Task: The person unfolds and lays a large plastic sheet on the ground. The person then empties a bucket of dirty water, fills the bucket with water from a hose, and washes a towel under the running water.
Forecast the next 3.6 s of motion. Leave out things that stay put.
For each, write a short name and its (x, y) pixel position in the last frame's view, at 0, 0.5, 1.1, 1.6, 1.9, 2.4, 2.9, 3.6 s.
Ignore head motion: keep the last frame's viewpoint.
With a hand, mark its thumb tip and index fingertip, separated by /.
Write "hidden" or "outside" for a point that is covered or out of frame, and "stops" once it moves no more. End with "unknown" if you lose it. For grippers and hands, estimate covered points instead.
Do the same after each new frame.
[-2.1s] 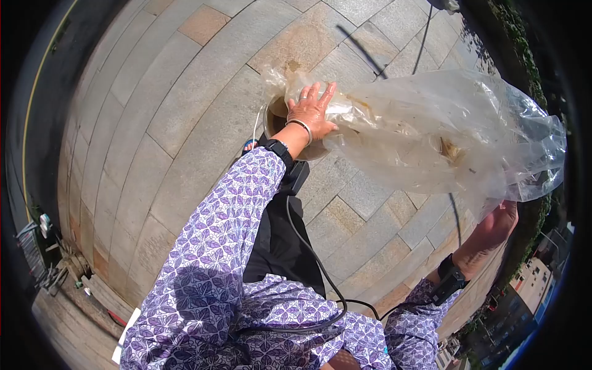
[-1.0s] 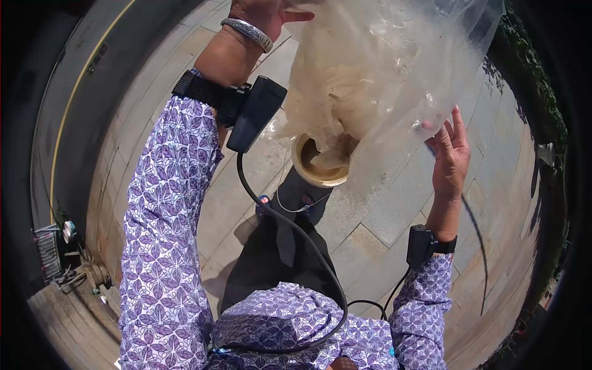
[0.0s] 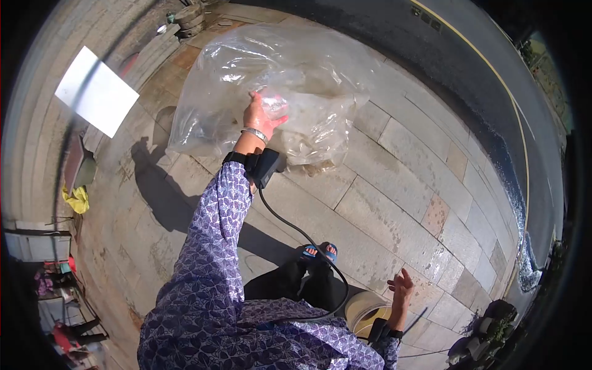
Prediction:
large clear plastic sheet: (278, 92) (226, 104) (179, 45) outside outside outside outside outside
left hand: (253, 88)/(269, 88) (179, 109)/(189, 105) (162, 45)/(170, 44) outside outside outside outside outside
right hand: (397, 274)/(403, 267) (381, 187)/(383, 181) (271, 77)/(277, 73) (226, 17)/(242, 14) outside outside outside outside

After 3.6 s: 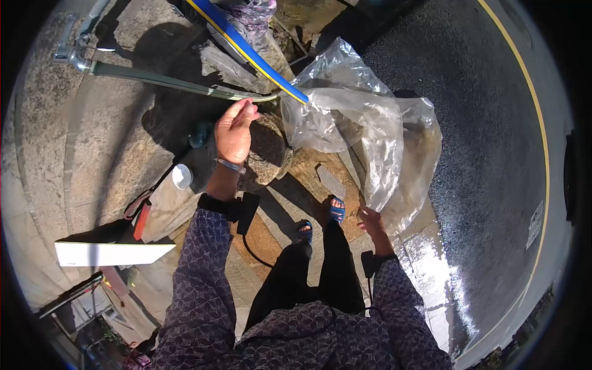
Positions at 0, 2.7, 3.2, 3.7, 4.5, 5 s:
large clear plastic sheet: (370, 129) (362, 136) (362, 136) (362, 136) (362, 136) (356, 142)

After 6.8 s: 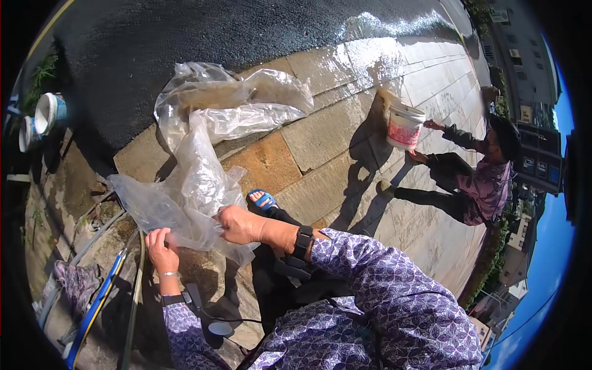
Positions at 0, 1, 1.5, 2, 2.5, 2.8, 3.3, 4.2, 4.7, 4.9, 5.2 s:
large clear plastic sheet: (204, 153) (181, 171) (202, 212) (182, 156) (183, 166) (171, 177) (167, 186) (154, 159) (184, 159) (186, 147) (198, 125)
left hand: (172, 238)/(167, 226) (136, 302)/(135, 299) (161, 325)/(160, 322) (161, 325)/(157, 322) (169, 304)/(157, 300) (155, 278)/(128, 270) (158, 269)/(137, 271) (145, 272)/(148, 268) (200, 277)/(197, 273) (160, 257)/(162, 247) (177, 249)/(161, 244)
right hand: (221, 231)/(219, 224) (247, 233)/(243, 232) (249, 223)/(252, 220) unknown

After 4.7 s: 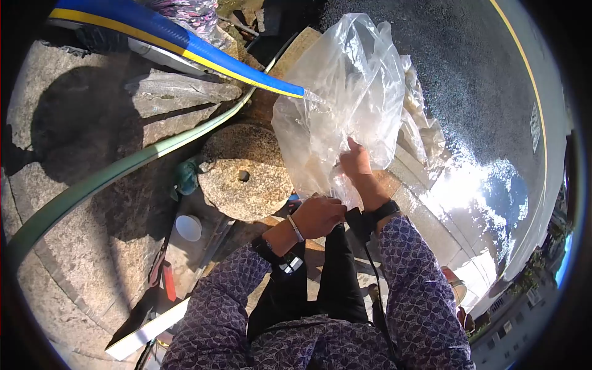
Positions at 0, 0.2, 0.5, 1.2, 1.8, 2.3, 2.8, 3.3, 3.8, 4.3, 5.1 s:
large clear plastic sheet: (342, 106) (353, 104) (379, 109) hidden (369, 52) (406, 46) (326, 85) (327, 103) (321, 100) (339, 110) (357, 93)
left hand: (341, 218)/(343, 212) (312, 148)/(300, 137) (304, 156)/(293, 130) (113, 138)/(132, 128) (203, 140)/(208, 129) (212, 126)/(207, 107) (276, 192)/(281, 171) (239, 172)/(233, 150) (209, 174)/(203, 148) (182, 158)/(175, 133) (209, 149)/(205, 138)
right hand: (337, 154)/(346, 136) (378, 141)/(372, 123) (426, 169)/(426, 136) unknown

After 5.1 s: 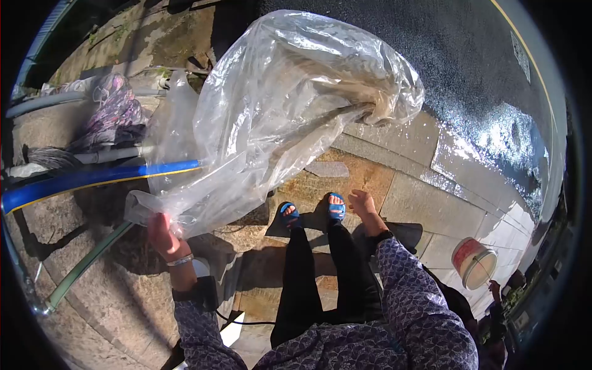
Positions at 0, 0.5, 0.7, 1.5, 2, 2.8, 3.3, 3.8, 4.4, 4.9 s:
large clear plastic sheet: (278, 116) (270, 118) (273, 125) (297, 135) (305, 134) (315, 123) (296, 146) (298, 151) (321, 118) (358, 112)
left hand: (162, 213)/(159, 206) (157, 206)/(155, 201) (153, 205)/(152, 199) (169, 211)/(165, 209) (183, 215)/(178, 213) (186, 218)/(186, 218) (196, 214)/(194, 213) (203, 214)/(199, 212) (273, 198)/(271, 199) (376, 196)/(379, 197)
right hand: (348, 192)/(351, 186) (309, 152)/(312, 157) (313, 147)/(312, 148) (343, 204)/(341, 206) (376, 145)/(388, 141) (424, 73)/(428, 65) (316, 171)/(308, 164) (307, 172)/(300, 162) (447, 135)/(449, 132) (401, 179)/(396, 176)

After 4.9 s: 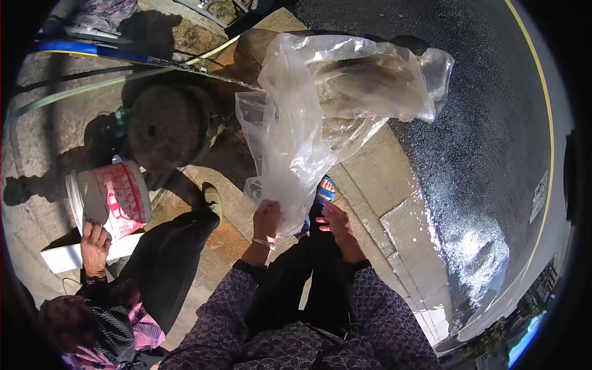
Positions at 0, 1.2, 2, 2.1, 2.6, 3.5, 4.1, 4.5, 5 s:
large clear plastic sheet: (319, 111) (297, 300) (299, 291) (301, 287) (314, 257) (313, 260) (317, 254) (324, 244) (313, 269)
left hand: (278, 203)/(281, 206) (253, 362)/(254, 364) (254, 363)/(255, 362) (262, 356)/(263, 355) (297, 297)/(296, 296) (307, 275)/(308, 274) stops
right hand: (324, 206)/(324, 200) (337, 298)/(338, 300) (343, 300)/(345, 295) (364, 262)/(367, 254) (346, 185)/(344, 168) (323, 256)/(321, 254) (313, 225)/(310, 223) (368, 189)/(364, 169) (339, 231)/(338, 230)

